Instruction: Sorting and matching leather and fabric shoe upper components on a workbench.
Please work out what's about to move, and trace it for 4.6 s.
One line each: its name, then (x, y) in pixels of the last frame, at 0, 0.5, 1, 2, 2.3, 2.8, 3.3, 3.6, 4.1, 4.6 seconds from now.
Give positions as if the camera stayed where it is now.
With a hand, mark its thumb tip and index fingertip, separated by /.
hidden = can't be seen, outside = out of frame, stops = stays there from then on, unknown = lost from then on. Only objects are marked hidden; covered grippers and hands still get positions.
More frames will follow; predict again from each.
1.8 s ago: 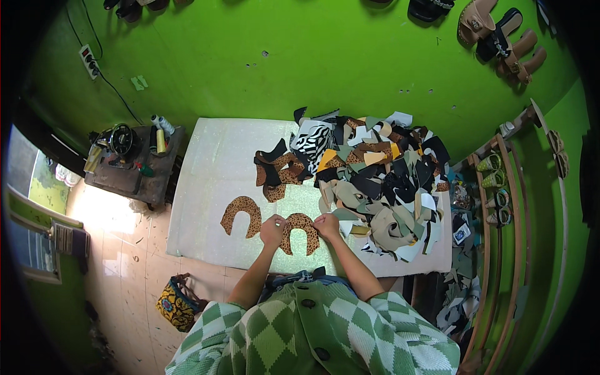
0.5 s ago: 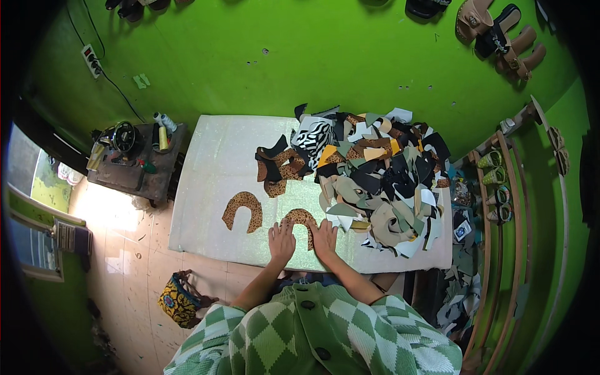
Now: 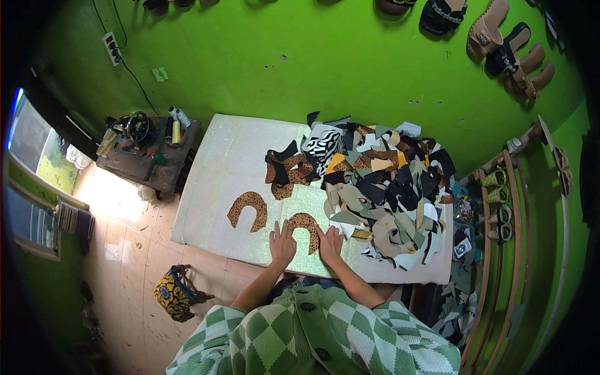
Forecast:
leopard-print U-shaped piece: (303, 221) (303, 220) (305, 221) (257, 201) (229, 190) (231, 189) (238, 189) stops
leopard-print U-shaped piece: (282, 190) (282, 190) (282, 190) (282, 190) (282, 190) (282, 190) (282, 186) (273, 187) (284, 188) (299, 203)
left hand: (291, 240)/(290, 224) (298, 238)/(296, 222) (289, 234)/(284, 221) (263, 209)/(261, 208) (241, 199)/(240, 198) (243, 204)/(240, 203) (247, 208)/(247, 198) (267, 202)/(266, 186) (283, 181)/(284, 177) (290, 198)/(288, 195)
right hand: (325, 237)/(317, 225) (313, 235)/(308, 225) (324, 237)/(318, 227) (291, 216)/(290, 219) (268, 209)/(270, 211) (270, 211)/(274, 213) (273, 197)/(282, 191) (277, 184)/(281, 186) (331, 182)/(342, 169) (345, 177)/(345, 172)

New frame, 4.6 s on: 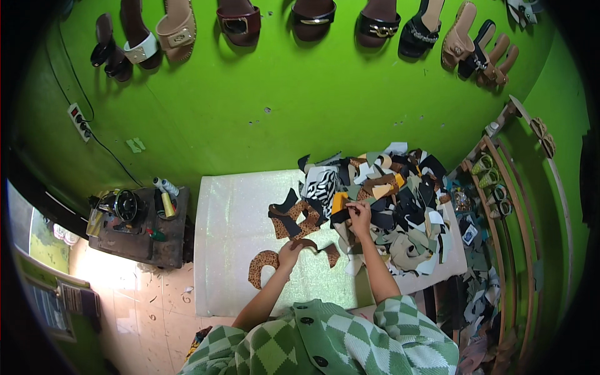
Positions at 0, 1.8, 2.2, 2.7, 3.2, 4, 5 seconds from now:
leopard-print U-shaped piece: (314, 247) (311, 265) stops
small curved leopard-print piece: (350, 203) (314, 253) stops
left hand: (305, 244)/(300, 241) (305, 255)/(304, 250) (303, 259)/(302, 257) (301, 261)/(297, 258) (298, 262)/(294, 258) (300, 270)/(302, 263) (300, 274)/(304, 261)
right hand: (351, 210)/(350, 205) (323, 258)/(321, 249) (321, 259)/(322, 249) (323, 261)/(327, 260) (323, 261)/(327, 260) (321, 269)/(318, 261) (332, 273)/(324, 263)

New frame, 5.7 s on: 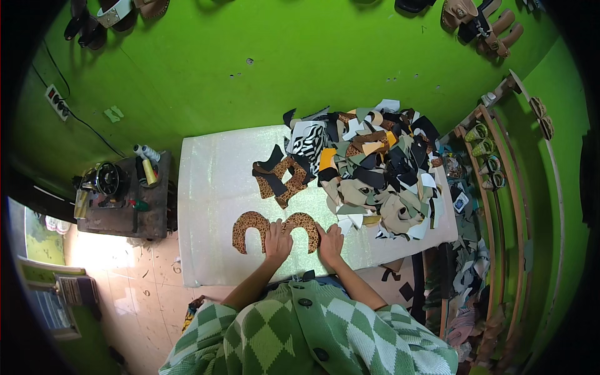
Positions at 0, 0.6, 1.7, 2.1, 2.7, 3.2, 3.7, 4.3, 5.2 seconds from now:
leopard-print U-shaped piece: (300, 226) (298, 226) (251, 231) (250, 225) stops
small curved leopard-print piece: (300, 218) (298, 219) (250, 223) (250, 218) stops
leopard-print U-shaped piece: (290, 164) (290, 164) (290, 164) (290, 164) (290, 164) (291, 166) (294, 180) (305, 236) (304, 233)
left hand: (289, 237)/(291, 224) (285, 227)/(278, 221) (240, 231)/(238, 229) (240, 226)/(238, 224) (239, 225)/(236, 222) (248, 222)/(245, 219) (272, 208)/(261, 193) (300, 232)/(309, 214) (288, 240)/(281, 232)
right hand: (325, 236)/(319, 224) (309, 227)/(318, 218) (268, 228)/(270, 225) (267, 222)/(270, 219) (291, 210)/(293, 207) (302, 178)/(313, 166) (307, 185)/(308, 180) (322, 234)/(319, 231) (334, 208)/(336, 198)

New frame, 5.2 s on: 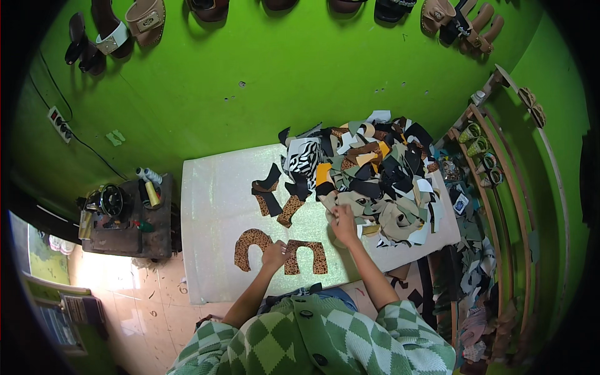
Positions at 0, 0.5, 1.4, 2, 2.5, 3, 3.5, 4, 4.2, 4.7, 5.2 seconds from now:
small curved leopard-print piece: hidden hidden hidden hidden hidden (338, 169) (318, 223) (304, 240) stops
pile of leather and fabric cutouts: (372, 178) (373, 176) (395, 166) (377, 172) (373, 175) (376, 179) stops
left hand: (291, 256)/(284, 248) (286, 253)/(280, 244) (288, 236)/(284, 230) (294, 236)/(291, 230) (290, 236)/(288, 231) (296, 229)/(294, 223) (308, 227)/(306, 221) (297, 241)/(291, 239) stops
right hand: (333, 222)/(334, 211) (349, 185)/(348, 167) (447, 132)/(453, 124) (349, 169)/(348, 162) (338, 164)/(335, 158) (336, 175)/(338, 164) (323, 232)/(320, 219) (316, 245)/(319, 242) stops

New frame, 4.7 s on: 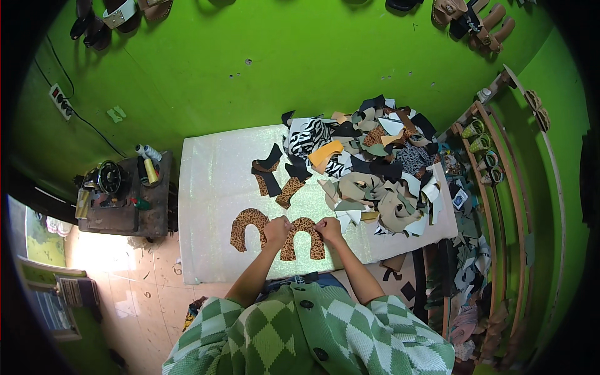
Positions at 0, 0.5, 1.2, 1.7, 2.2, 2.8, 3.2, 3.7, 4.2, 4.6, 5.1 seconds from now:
leopard-print U-shaped piece: (303, 232) (303, 232) (302, 232) (304, 231) (300, 233) (295, 234) (294, 236) (251, 227) (250, 222) stops
small curved leopard-print piece: (303, 224) (303, 224) (303, 224) (304, 223) (298, 225) (293, 226) (292, 228) (251, 218) (251, 215) stops
leopard-print U-shaped piece: (290, 191) (290, 191) (290, 191) (290, 191) (290, 191) (290, 191) (290, 191) (290, 191) (290, 191) (292, 191) (286, 206)
left hand: (293, 227)/(287, 226) (292, 226)/(288, 223) (292, 243)/(297, 229) (291, 243)/(293, 228) (299, 245)/(298, 229) (284, 238)/(275, 228) (280, 234)/(274, 232) (239, 222)/(237, 221) (237, 221)/(235, 220) (238, 227)/(237, 223) (265, 220)/(260, 211)
right hand: (313, 228)/(318, 227) (315, 229)/(319, 226) (312, 241)/(305, 229) (327, 242)/(320, 230) (313, 241)/(309, 228) (306, 228)/(312, 220) (308, 230)/(309, 229) (269, 220)/(271, 220) (271, 222)/(273, 218) (289, 212)/(291, 200) (291, 212)/(293, 210)

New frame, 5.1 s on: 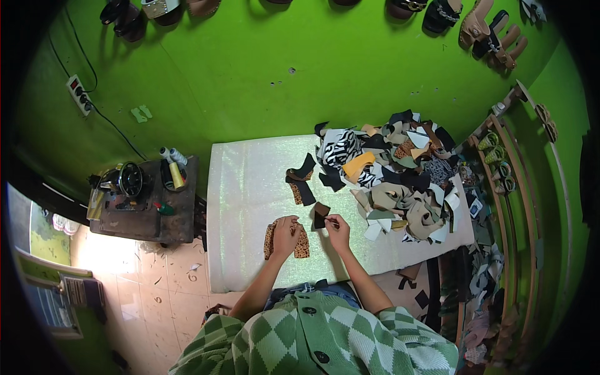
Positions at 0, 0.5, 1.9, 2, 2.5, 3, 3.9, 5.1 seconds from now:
leopard-print U-shaped piece: (321, 215) (334, 225) (344, 234) stops
small curved leopard-print piece: hidden hidden (308, 166) (308, 166) (308, 166) (308, 166) (311, 159) (330, 150)
zebra-print fabric piece: (339, 148) (339, 148) (336, 155) (334, 159) (360, 182) hidden hidden hidden
left hand: (300, 228)/(296, 220) (326, 229)/(324, 225) (311, 215)/(307, 208) (305, 216)/(301, 210) (306, 209)/(304, 204) (319, 215)/(318, 210) (323, 168)/(322, 156) (331, 152)/(332, 146)
right hand: (326, 221)/(327, 219) (341, 219)/(347, 216) (341, 153)/(332, 135) (336, 149)/(324, 135) (372, 169)/(368, 168) (432, 157)/(426, 140) (395, 167)/(393, 168) (418, 164)/(415, 162)

